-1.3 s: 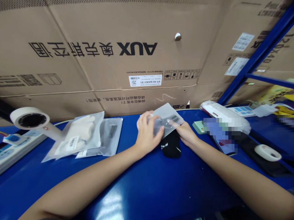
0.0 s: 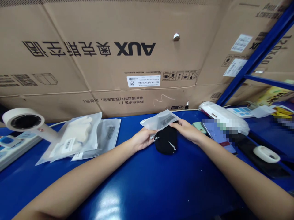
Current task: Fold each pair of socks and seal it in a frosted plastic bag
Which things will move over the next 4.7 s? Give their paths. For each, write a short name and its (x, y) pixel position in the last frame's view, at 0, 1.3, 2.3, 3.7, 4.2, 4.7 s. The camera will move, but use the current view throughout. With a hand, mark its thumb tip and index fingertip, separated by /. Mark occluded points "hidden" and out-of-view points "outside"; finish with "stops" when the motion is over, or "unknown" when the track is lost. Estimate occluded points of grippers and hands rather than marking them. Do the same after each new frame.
pair of black socks: (166, 140) (162, 142) (164, 137) (164, 130) (165, 132) (160, 137)
left hand: (160, 132)/(162, 123) (152, 124)/(159, 122) (154, 125)/(161, 127) (158, 127)/(165, 125) (155, 122)/(159, 121) (162, 126)/(164, 123)
right hand: (169, 124)/(165, 118) (168, 152)/(155, 134) (168, 143)/(157, 130) (166, 131)/(158, 124) (165, 138)/(158, 123) (162, 139)/(155, 136)

